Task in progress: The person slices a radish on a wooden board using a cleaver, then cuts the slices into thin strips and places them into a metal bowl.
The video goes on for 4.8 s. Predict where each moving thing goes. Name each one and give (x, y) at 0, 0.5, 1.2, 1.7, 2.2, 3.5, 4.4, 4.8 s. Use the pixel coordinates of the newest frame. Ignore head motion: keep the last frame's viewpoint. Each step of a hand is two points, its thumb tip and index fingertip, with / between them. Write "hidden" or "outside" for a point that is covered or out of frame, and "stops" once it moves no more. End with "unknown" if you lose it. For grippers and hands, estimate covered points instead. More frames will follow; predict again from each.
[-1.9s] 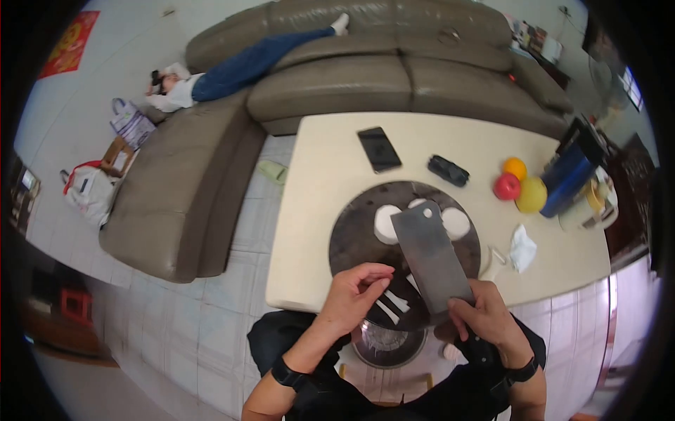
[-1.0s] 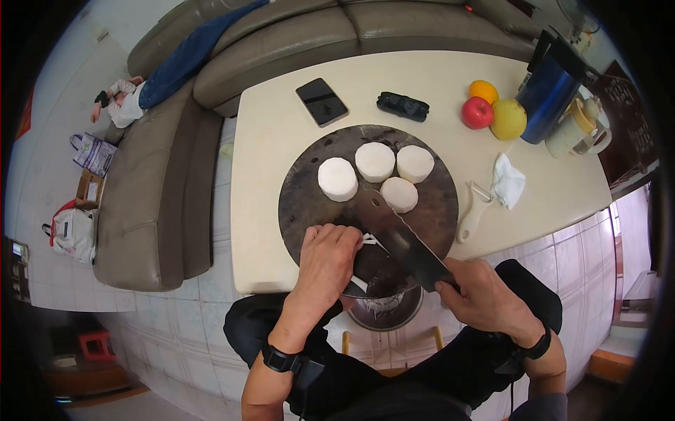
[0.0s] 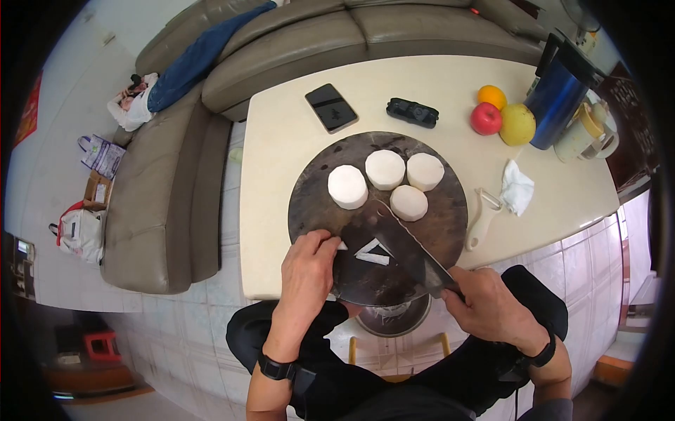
steel cleaver: (409, 246) (415, 251) (408, 254) (410, 254) (412, 256) (419, 261) (414, 255) (408, 263)
left hand: (334, 257)/(338, 242) (371, 286)/(382, 260) (368, 290)/(375, 278) (368, 292)/(379, 279) (370, 295)/(377, 284) (364, 308)/(372, 289) (376, 313)/(375, 285) (388, 310)/(384, 279)
right hand: (446, 295)/(457, 294) (449, 293)/(448, 284) (443, 295)/(442, 286) (445, 295)/(445, 287) (448, 294)/(443, 286) (446, 300)/(450, 293) (456, 303)/(465, 301) (452, 307)/(460, 300)

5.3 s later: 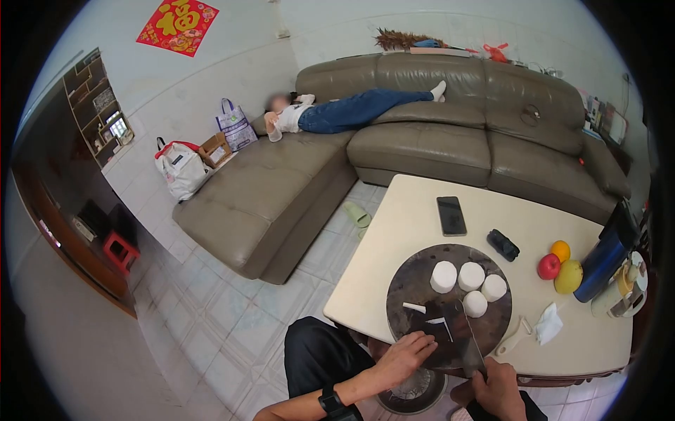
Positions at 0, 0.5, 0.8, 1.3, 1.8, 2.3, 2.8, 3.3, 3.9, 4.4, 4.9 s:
left hand: (416, 360)/(434, 340) (426, 374)/(434, 345) (428, 374)/(434, 344) (436, 345)/(440, 329) (435, 331)/(443, 320) (430, 323)/(434, 318) (431, 335)/(435, 331) (431, 331)/(433, 326) (430, 333)/(430, 329) (419, 340)/(421, 331) (426, 309)/(422, 310)
right hand: (475, 372)/(480, 372) (475, 376)/(485, 374) (477, 377)/(484, 375) (480, 378)/(487, 376) (484, 375)/(488, 374) (484, 380)/(493, 378) (485, 379)/(492, 380) (484, 382)/(490, 381) (480, 385)/(485, 381) (477, 384)/(485, 381) (476, 377)/(480, 377)

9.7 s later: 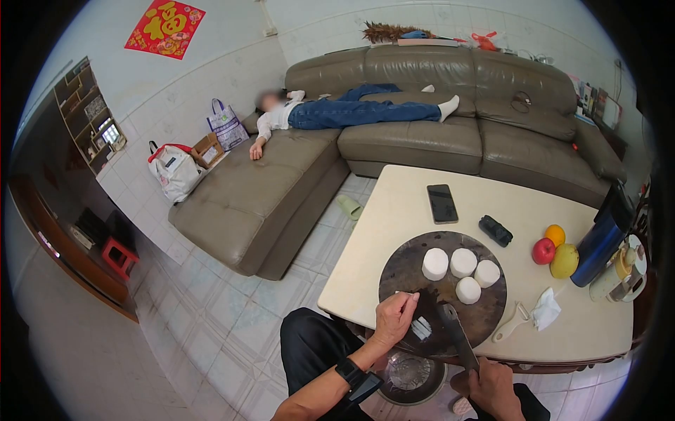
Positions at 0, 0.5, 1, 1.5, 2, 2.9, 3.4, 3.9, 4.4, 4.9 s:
steel cleaver: (458, 337) (458, 337) (457, 337) (457, 337) (457, 336) (456, 337) (455, 337) (454, 337) (458, 334) (438, 335)

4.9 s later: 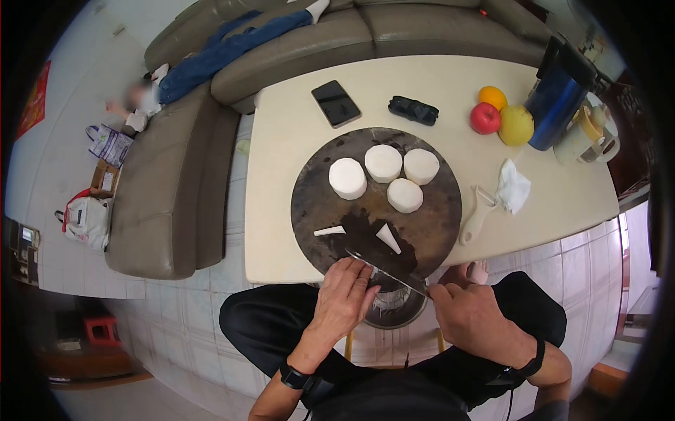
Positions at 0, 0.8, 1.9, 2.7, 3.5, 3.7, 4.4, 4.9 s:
steel cleaver: (386, 272) (384, 271) (376, 271) (373, 264) (380, 264) (373, 264) (388, 259) (391, 266)
right hand: (446, 309)/(442, 299) (445, 310)/(443, 293) (440, 304)/(439, 294) (433, 302)/(436, 297) (433, 296)/(437, 291) (426, 296)/(425, 285) (439, 295)/(446, 288) (445, 298)/(451, 293)

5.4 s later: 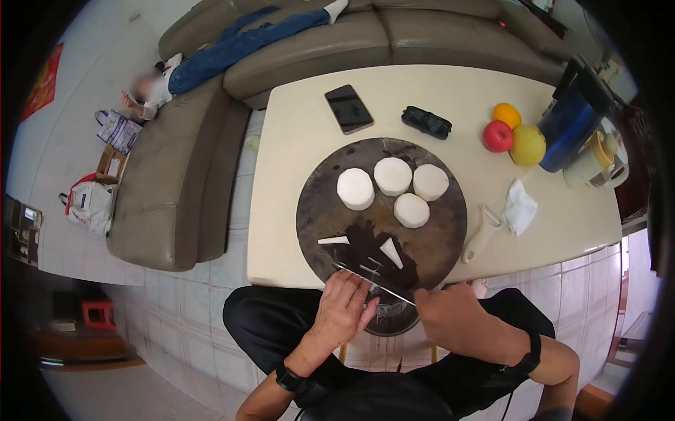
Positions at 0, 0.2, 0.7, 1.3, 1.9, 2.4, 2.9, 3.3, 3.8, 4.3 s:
steel cleaver: (374, 285) (379, 277) (385, 284) (383, 282) (394, 280) (381, 279) (372, 273) (380, 279) (383, 275) (384, 284)
right hand: (430, 315)/(430, 309) (431, 313)/(433, 306) (441, 319)/(443, 314) (443, 316)/(445, 311) (433, 308)/(442, 302) (429, 302)/(431, 298) (416, 296)/(425, 295) (423, 303)/(435, 302) (436, 304)/(439, 298) (447, 318)/(450, 316)

